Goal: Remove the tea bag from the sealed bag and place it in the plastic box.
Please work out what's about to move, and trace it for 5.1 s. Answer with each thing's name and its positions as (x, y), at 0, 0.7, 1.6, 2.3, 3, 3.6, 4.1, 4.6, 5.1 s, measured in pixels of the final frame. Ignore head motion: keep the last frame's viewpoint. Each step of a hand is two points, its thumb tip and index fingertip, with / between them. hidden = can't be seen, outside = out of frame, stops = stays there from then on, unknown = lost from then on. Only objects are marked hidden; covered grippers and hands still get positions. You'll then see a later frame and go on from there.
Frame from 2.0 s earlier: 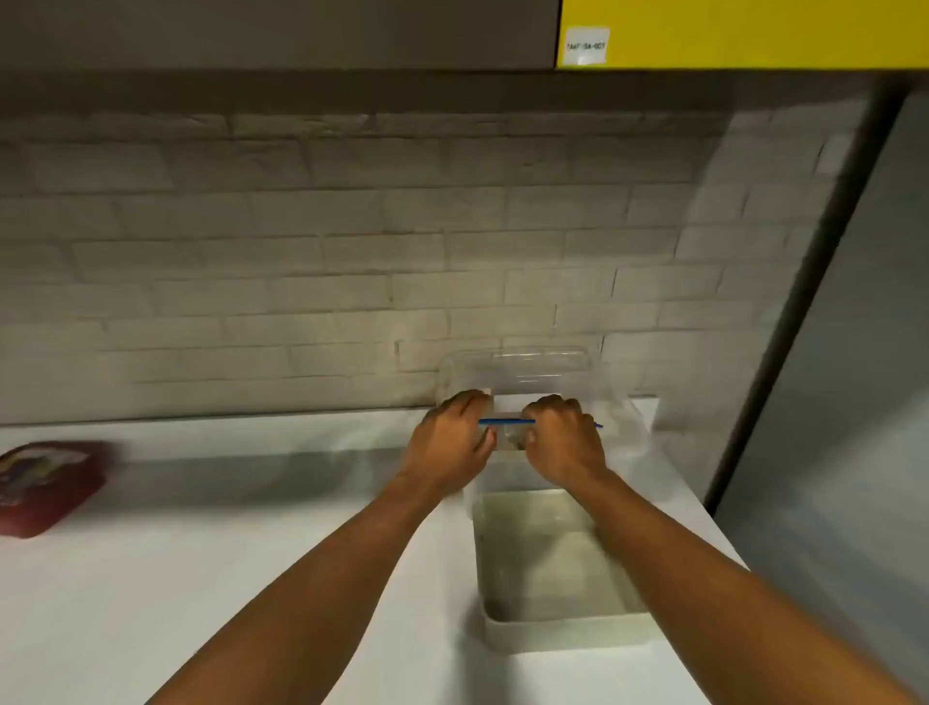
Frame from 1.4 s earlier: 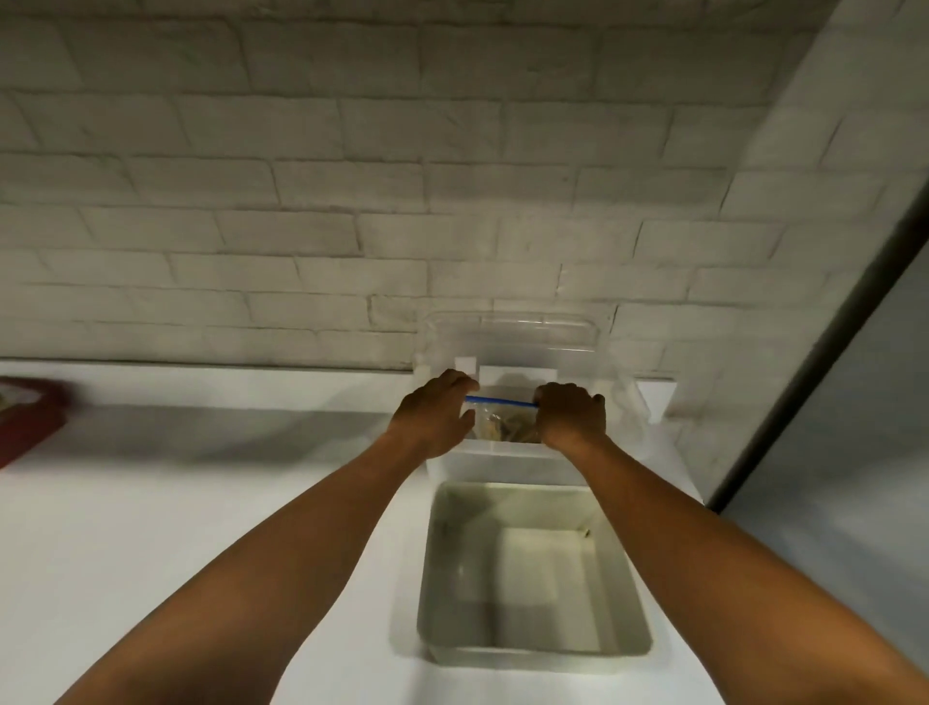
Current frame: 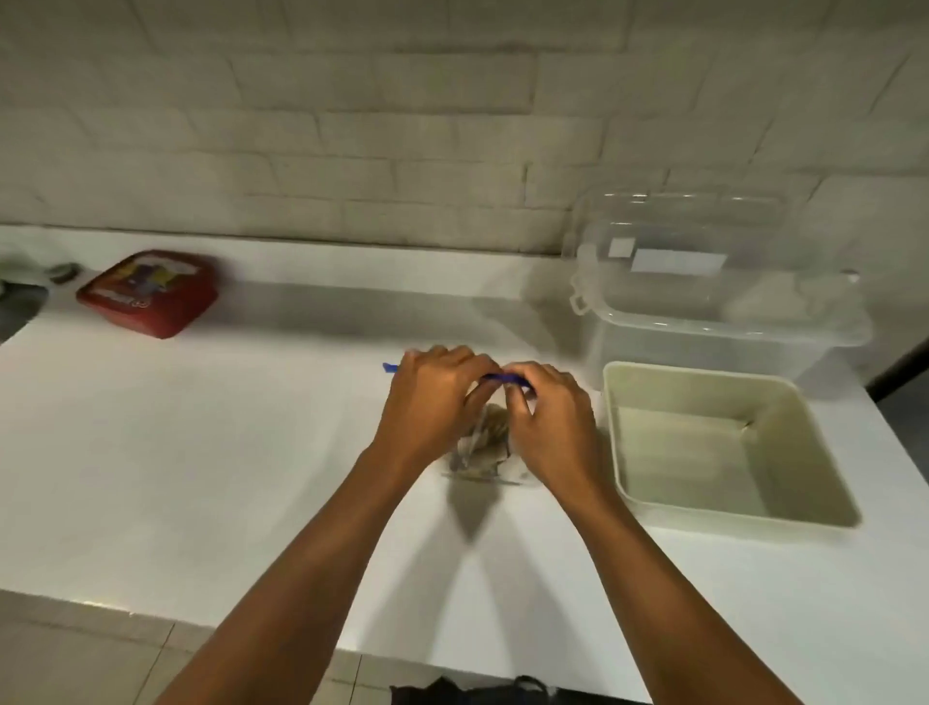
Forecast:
clear zip bag with blue seal: (485, 440) (493, 457) (515, 453) (501, 449) (502, 449) (461, 481) (461, 457) (466, 468) (464, 457)
left hand: (496, 375)/(494, 376) (494, 431)/(500, 419) (484, 427)/(489, 424) (440, 450)/(436, 454) (488, 460)/(486, 464) (490, 440)/(484, 440) (401, 407)/(404, 392) (432, 478)/(444, 432) (435, 460)/(440, 398)
right hand: (515, 385)/(505, 370) (551, 444)/(544, 431) (600, 408)/(596, 407) (602, 394)/(598, 388) (488, 459)/(519, 436) (489, 417)/(491, 403) (559, 404)/(542, 389) (494, 477)/(487, 430) (500, 450)/(490, 409)

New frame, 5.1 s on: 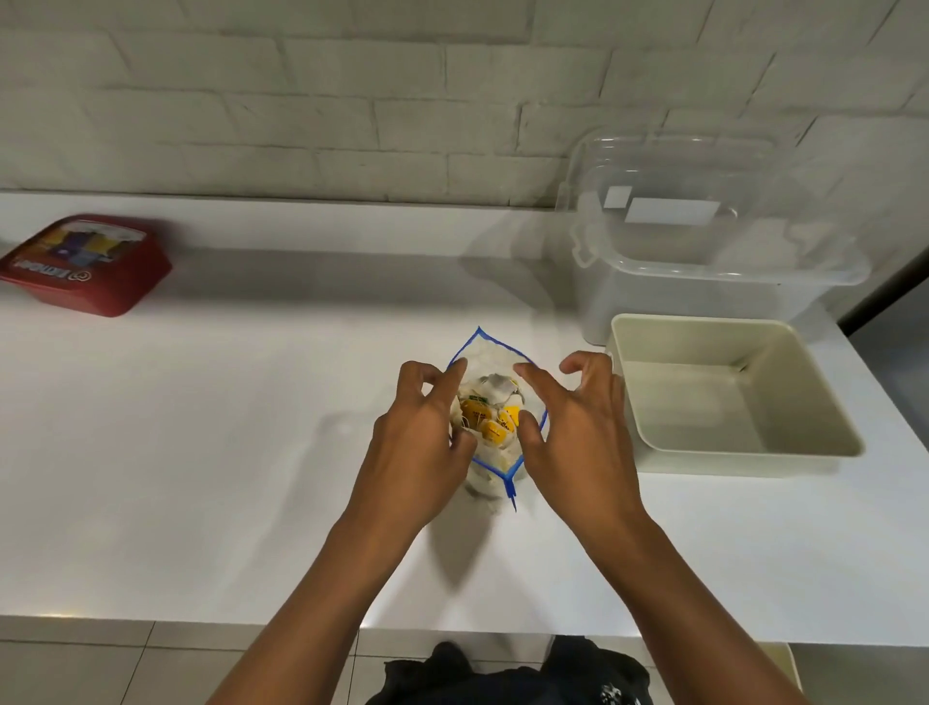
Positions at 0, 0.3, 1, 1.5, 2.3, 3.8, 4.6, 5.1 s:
clear zip bag with blue seal: (492, 419) (488, 418) (494, 425) (499, 429) (487, 434) (482, 395) stops
tea bag with green label: hidden hidden hidden (500, 391) (473, 382) (672, 346) (643, 358) (637, 366)
tea bag with yellow label: hidden hidden hidden hidden hidden (704, 347) (654, 365) (645, 362)
left hand: (461, 424)/(461, 358) (474, 427)/(465, 357) (465, 405)/(478, 382) (495, 388)/(481, 364) (474, 378)/(461, 383) (678, 335)/(672, 338) (625, 339)/(619, 343) (615, 334)/(618, 339)
right hand: (533, 408)/(519, 365) (496, 411)/(475, 391) (509, 379)/(502, 392) (515, 382)/(509, 392) (509, 404)/(500, 398) (704, 346)/(698, 349) (670, 366)/(664, 366) (663, 353)/(659, 357)

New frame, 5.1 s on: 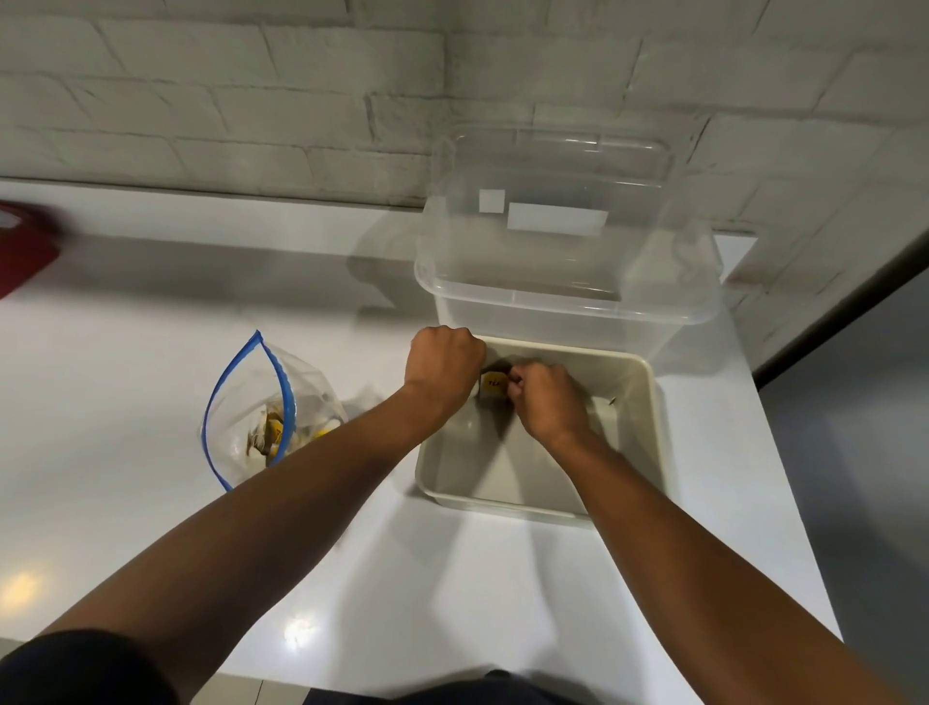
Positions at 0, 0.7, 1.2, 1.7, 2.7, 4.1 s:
right hand: (512, 379)/(511, 383) (511, 394)/(522, 411) (518, 385)/(522, 406) (513, 385)/(513, 402) (505, 396)/(513, 412) (498, 380)/(522, 388)

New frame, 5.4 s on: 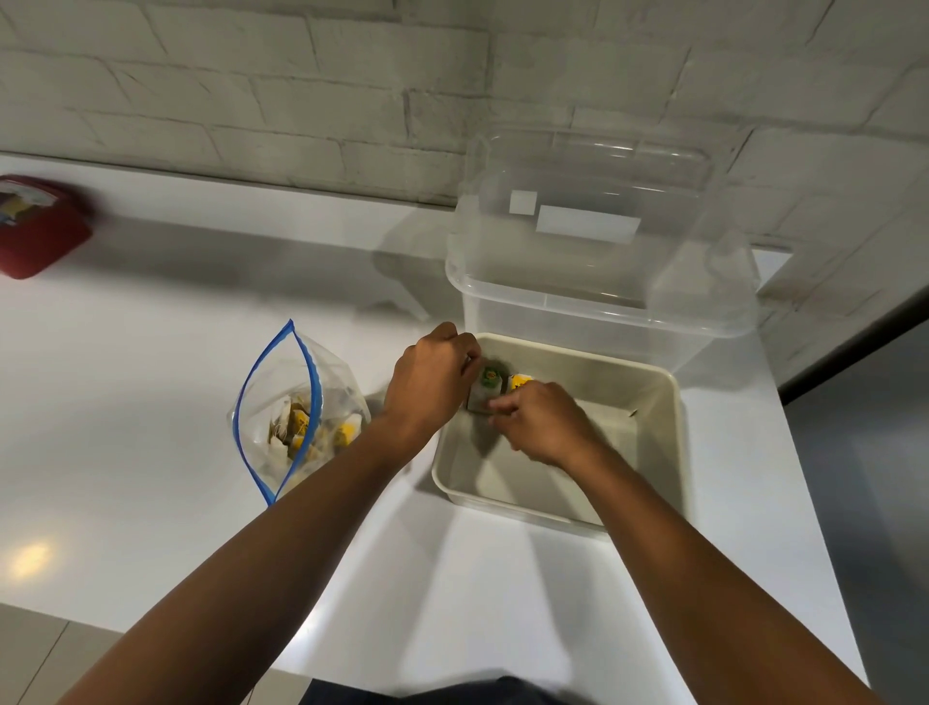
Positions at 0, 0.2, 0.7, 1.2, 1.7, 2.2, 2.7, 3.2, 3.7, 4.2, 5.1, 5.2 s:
clear zip bag with blue seal: (298, 416) (298, 416) (298, 416) (298, 416) (298, 416) (298, 416) (298, 416) (298, 416) (288, 449) (305, 456) (294, 468) (291, 473)
left hand: (476, 357)/(470, 360) (474, 356)/(469, 362) (475, 357)/(471, 362) (471, 358)/(472, 361) (470, 357)/(472, 362) (467, 357)/(468, 361) (475, 355)/(474, 360) (399, 359)/(404, 360) (237, 406)/(264, 394) (244, 460)/(272, 438) (250, 433)/(271, 401) (255, 430)/(272, 395)
right hand: (498, 414)/(487, 414) (496, 420)/(495, 423) (519, 407)/(513, 409) (521, 401)/(531, 406) (537, 397)/(534, 401) (535, 398)/(533, 398) (531, 395)/(532, 402) (483, 364)/(479, 377) (293, 419)/(288, 416) (307, 436)/(315, 434) (291, 415)/(284, 419) (288, 414)/(278, 414)

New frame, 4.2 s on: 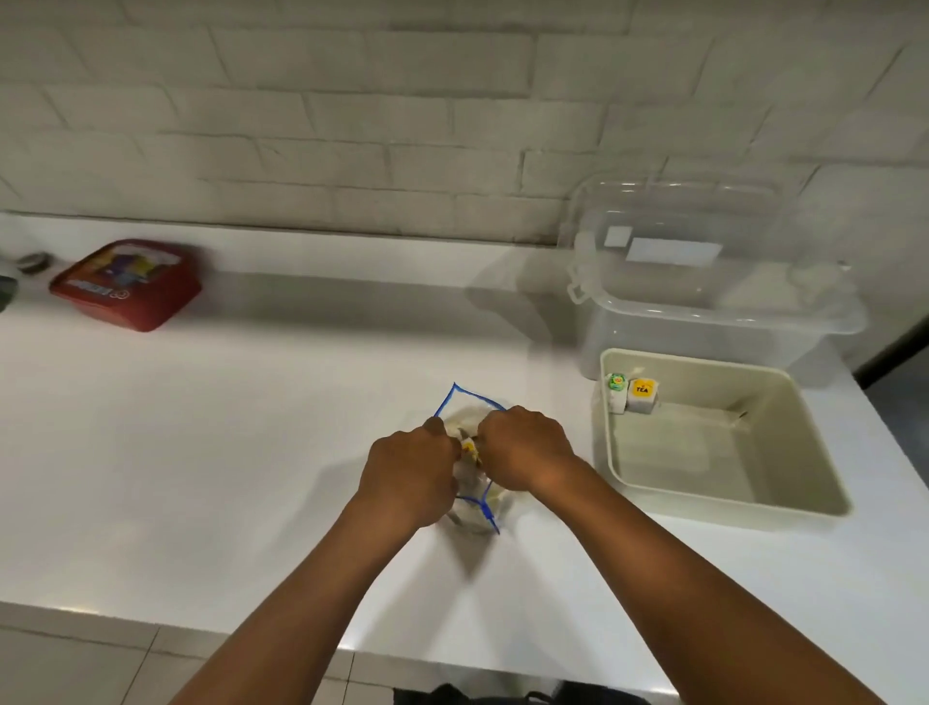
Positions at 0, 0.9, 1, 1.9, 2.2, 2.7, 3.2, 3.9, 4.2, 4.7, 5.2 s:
clear zip bag with blue seal: (472, 468) (474, 476) (475, 481) (486, 445) stops
tea bag with yellow label: hidden hidden hidden (473, 380) (552, 366) (678, 399) (684, 412) (686, 410) (683, 400) stops
tea bag with yellow label: (470, 449) (482, 446) (483, 445) (495, 391) (613, 361) (713, 408) (719, 420) (715, 414) (706, 404) (706, 402) (698, 404)
left hand: (442, 469)/(453, 451) (451, 443)/(460, 415) (460, 439)/(465, 408) (482, 373)/(483, 378) (553, 354)/(549, 356) (681, 388)/(683, 390) (675, 397)/(676, 399) (667, 387)/(665, 387) (664, 381)/(660, 386) (672, 381)/(666, 382) (670, 382)/(667, 378)
right hand: (490, 445)/(488, 445) (484, 424)/(476, 429) (484, 423)/(472, 424) (521, 375)/(521, 381) (643, 354)/(640, 363) (727, 405)/(729, 412) (748, 416)/(737, 418) (745, 423)/(732, 418) (734, 417)/(722, 411) (727, 433)/(717, 429) (721, 419)/(711, 417)

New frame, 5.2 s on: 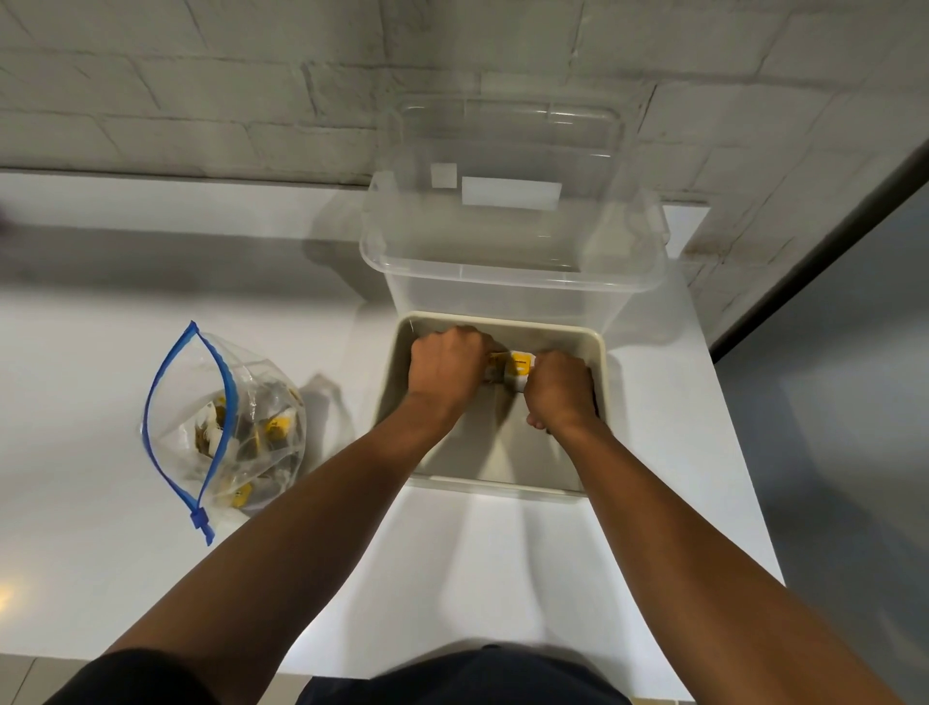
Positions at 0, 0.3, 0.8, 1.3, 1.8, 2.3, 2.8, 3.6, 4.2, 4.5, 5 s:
clear zip bag with blue seal: (228, 430) (228, 430) (228, 430) (228, 430) (228, 430) (205, 442) (231, 459) (226, 475) (156, 499) (156, 499) (224, 478)
tea bag with yellow label: hidden hidden hidden hidden hidden hidden hidden (250, 465) (168, 438) (143, 446) (174, 448)
left hand: (481, 347)/(484, 342) (481, 349)/(483, 342) (474, 349)/(471, 348) (454, 364)/(445, 363) (208, 398)/(218, 396) (157, 460)/(180, 437) (156, 456)/(191, 432) (195, 475)/(208, 448) (161, 443)/(161, 422) (142, 444)/(146, 430) (161, 441)/(163, 439)
right hand: (537, 385)/(531, 383) (533, 382)/(531, 379) (539, 381)/(533, 382) (542, 390)/(540, 376) (284, 360)/(279, 366) (201, 446)/(192, 444) (248, 472)/(254, 453) (260, 463)/(247, 464) (165, 437)/(167, 402) (151, 438)/(145, 392) (281, 443)/(292, 422)

